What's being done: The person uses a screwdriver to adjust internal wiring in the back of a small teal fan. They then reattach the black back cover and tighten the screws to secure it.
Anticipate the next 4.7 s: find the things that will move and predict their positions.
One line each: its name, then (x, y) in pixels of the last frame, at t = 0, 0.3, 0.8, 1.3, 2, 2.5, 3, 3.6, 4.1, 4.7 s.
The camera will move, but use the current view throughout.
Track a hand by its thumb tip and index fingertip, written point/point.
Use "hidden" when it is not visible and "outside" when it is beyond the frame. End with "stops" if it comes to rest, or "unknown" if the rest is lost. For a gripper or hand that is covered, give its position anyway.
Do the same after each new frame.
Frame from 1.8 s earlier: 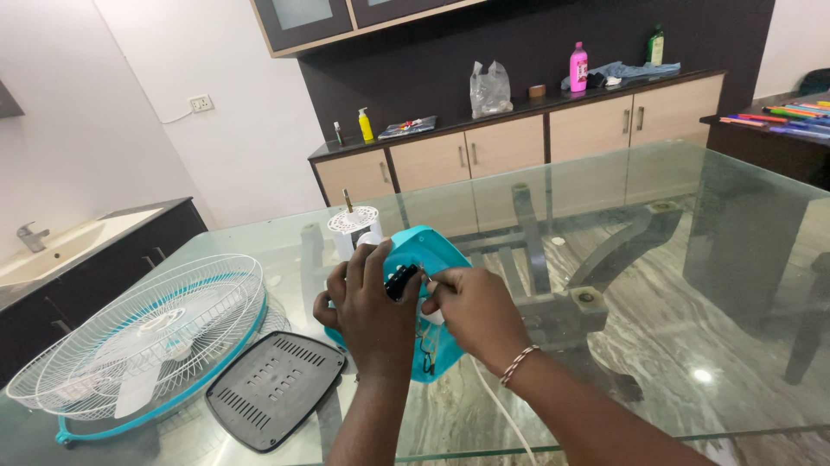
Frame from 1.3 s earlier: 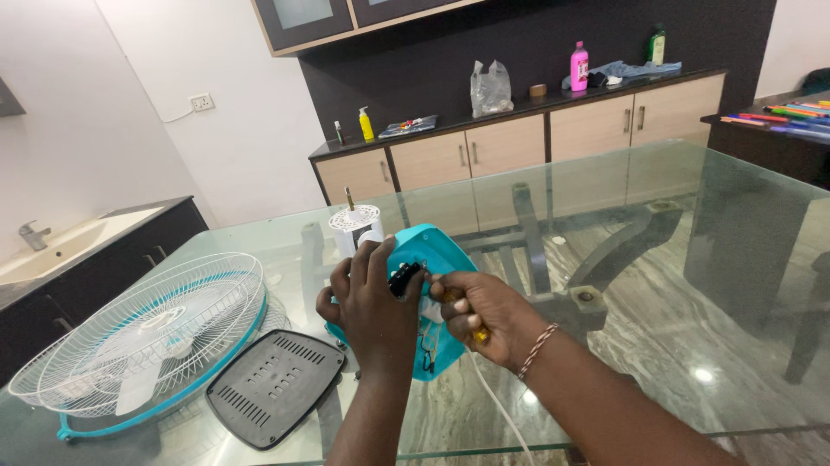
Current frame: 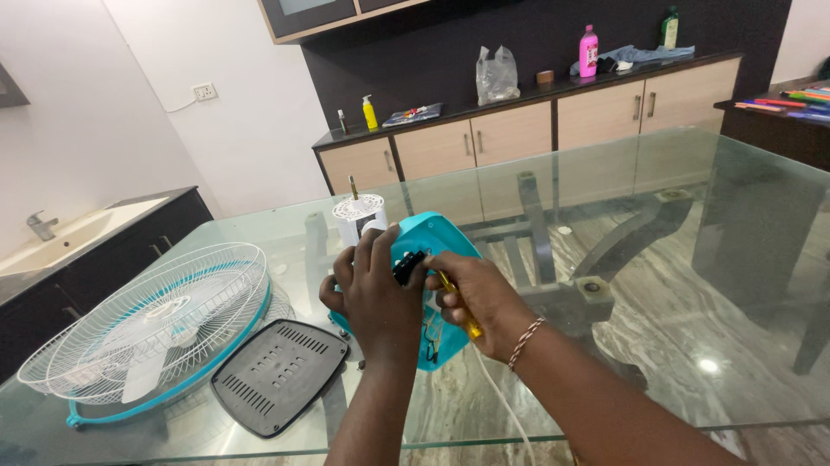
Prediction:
yellow-handled screwdriver: (455, 298) (445, 277) (456, 296) (467, 314) (544, 289) (558, 293) (558, 289) (565, 268) (562, 263) (570, 263)
teal fan base with white motor: (421, 285) (422, 286) (420, 283) (417, 286) (428, 287) (430, 276) (437, 278) (423, 282) stops
left hand: (424, 269)/(392, 231) (425, 269)/(389, 234) (421, 267)/(386, 233) (416, 266)/(387, 233) (421, 272)/(380, 230) (420, 270)/(377, 224) (420, 277)/(375, 224) (387, 313)/(328, 286) (390, 313)/(318, 295) (385, 303)/(344, 285)
right hand: (435, 265)/(436, 275) (443, 281)/(435, 261) (436, 269)/(430, 275) (441, 264)/(430, 264) (532, 295)/(549, 302) (570, 305)/(565, 272) (568, 297)/(563, 273) (583, 277)/(576, 282) (569, 276)/(570, 272) (571, 283)/(573, 277)

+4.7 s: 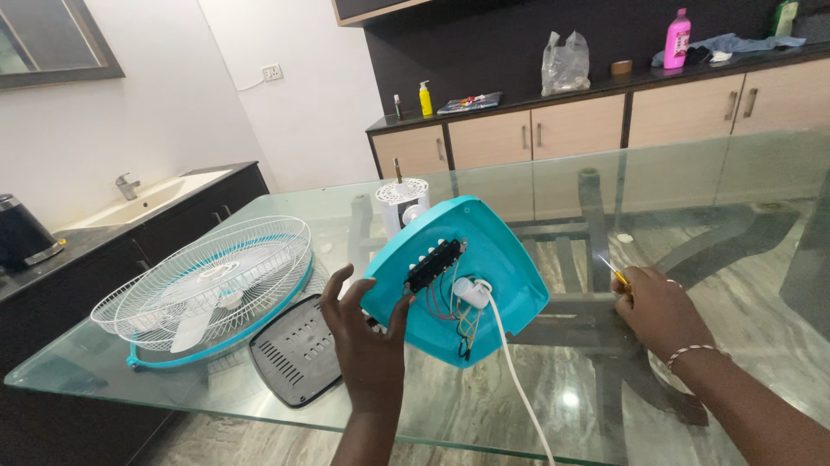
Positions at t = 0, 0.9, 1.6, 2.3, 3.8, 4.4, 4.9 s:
yellow-handled screwdriver: (621, 277) (583, 317) (451, 288) (458, 301) (441, 303) (433, 302) (433, 300)
left hand: (411, 298)/(370, 275) (404, 300)/(394, 285) (399, 303)/(390, 289) (397, 303)/(392, 292) (395, 304)/(391, 293) stops
right hand: (620, 299)/(623, 293) (537, 310)/(543, 301) (404, 301)/(422, 285) (405, 297)/(429, 288) (400, 300)/(404, 300) (397, 297)/(401, 306) (388, 297)/(392, 303)

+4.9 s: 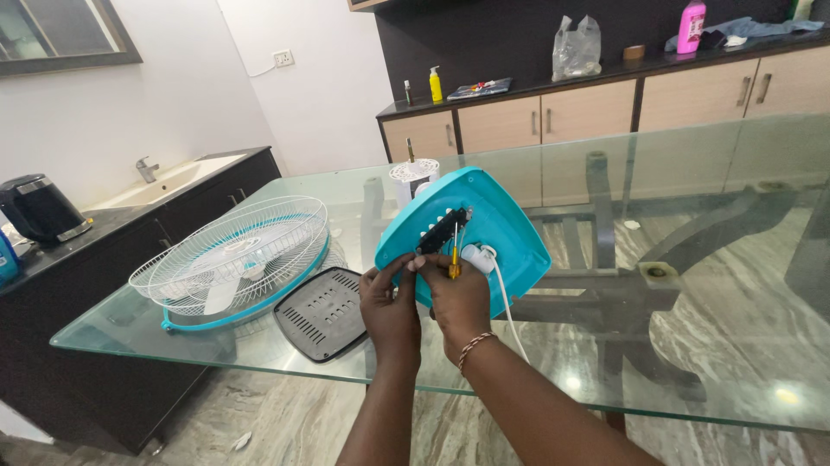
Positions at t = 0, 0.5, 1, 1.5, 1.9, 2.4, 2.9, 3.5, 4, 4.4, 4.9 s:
yellow-handled screwdriver: (455, 261) (455, 258) (458, 257) (458, 248) (444, 277) (439, 285) (433, 279) (433, 277) (435, 277) (430, 281) (430, 269)
right hand: (414, 258)/(416, 265) (417, 258)/(417, 263) (422, 259)/(427, 269) (447, 262)/(448, 275) (439, 290)/(444, 274) (437, 292)/(433, 269) (432, 290)/(431, 279) (434, 285)/(429, 278) (429, 280)/(434, 270) (428, 271)/(416, 276) (430, 271)/(440, 272)

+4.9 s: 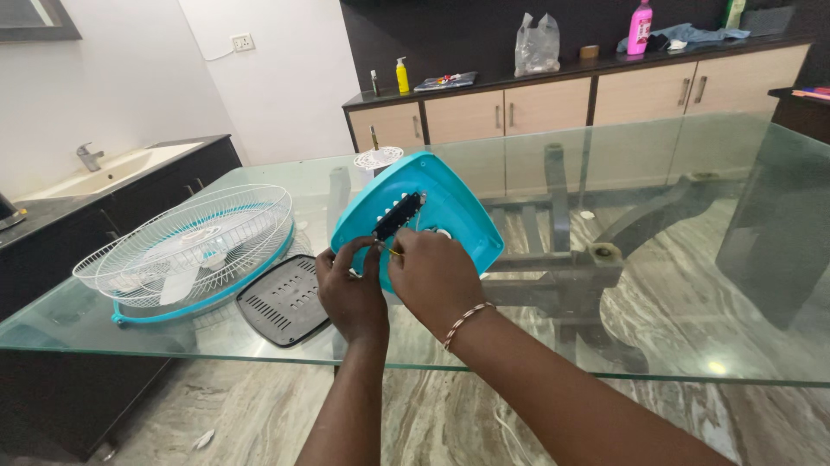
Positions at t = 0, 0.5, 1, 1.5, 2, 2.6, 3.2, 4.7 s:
yellow-handled screwdriver: (394, 252) (389, 254) (395, 257) (399, 260) (400, 260) (401, 261) hidden (405, 275)
right hand: (394, 255)/(404, 255) (389, 254)/(391, 263) (392, 254)/(401, 254) (390, 243)/(389, 253) (394, 257)/(406, 250) (392, 243)/(392, 249) (391, 259)/(401, 258) (388, 250)/(387, 259)

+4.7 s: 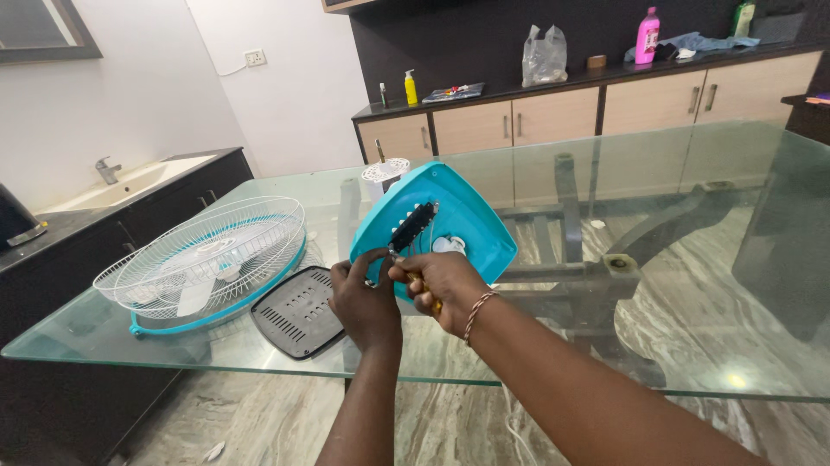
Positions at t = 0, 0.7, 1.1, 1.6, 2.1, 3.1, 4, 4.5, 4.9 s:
yellow-handled screwdriver: (419, 285) (408, 261) (427, 293) (432, 292) (437, 291) (447, 264) (552, 281) (576, 282) (574, 286)
teal fan base with white motor: (432, 230) (434, 229) (436, 229) (439, 227) (440, 226) (446, 233) (448, 230) (452, 238) (454, 241)
left hand: (390, 261)/(383, 251) (391, 263)/(386, 253) (384, 266)/(383, 254) (387, 264)/(386, 253) (389, 264)/(387, 249) (391, 274)/(393, 259) (426, 254)/(372, 240) (437, 226)/(390, 196) (442, 237)/(391, 203)
right hand: (401, 259)/(400, 268) (398, 261)/(405, 271) (404, 254)/(398, 259) (412, 268)/(413, 263) (407, 253)/(412, 264) (446, 268)/(453, 265) (539, 281)/(541, 277) (557, 279)/(559, 285) (555, 284)/(557, 287)

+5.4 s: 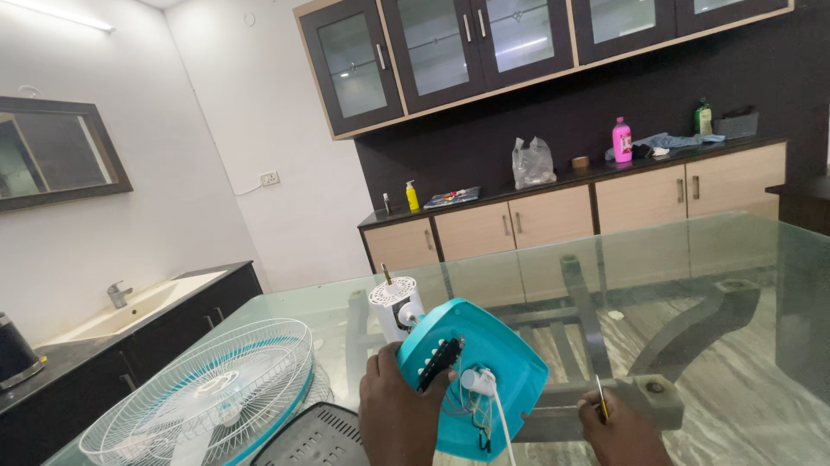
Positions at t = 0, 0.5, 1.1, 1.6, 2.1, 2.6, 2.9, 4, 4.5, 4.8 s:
yellow-handled screwdriver: (604, 408) (598, 410) outside hidden hidden hidden outside hidden hidden hidden
teal fan base with white motor: (468, 373) (475, 349) stops
black vented back cover: (315, 443) (315, 443) (315, 443) (315, 443) (315, 443) outside outside (466, 406) (424, 402) (404, 404)
left hand: (456, 375)/(400, 349) (379, 407)/(356, 396) outside outside outside outside outside (364, 387)/(351, 382) (382, 419)/(372, 405) (343, 421)/(359, 407)
right hand: (584, 405)/(586, 408) (582, 414)/(585, 413) outside/(478, 451) outside/(401, 434) outside/(399, 449) outside outside (545, 411)/(527, 412) (544, 409)/(522, 415) (510, 444)/(509, 439)

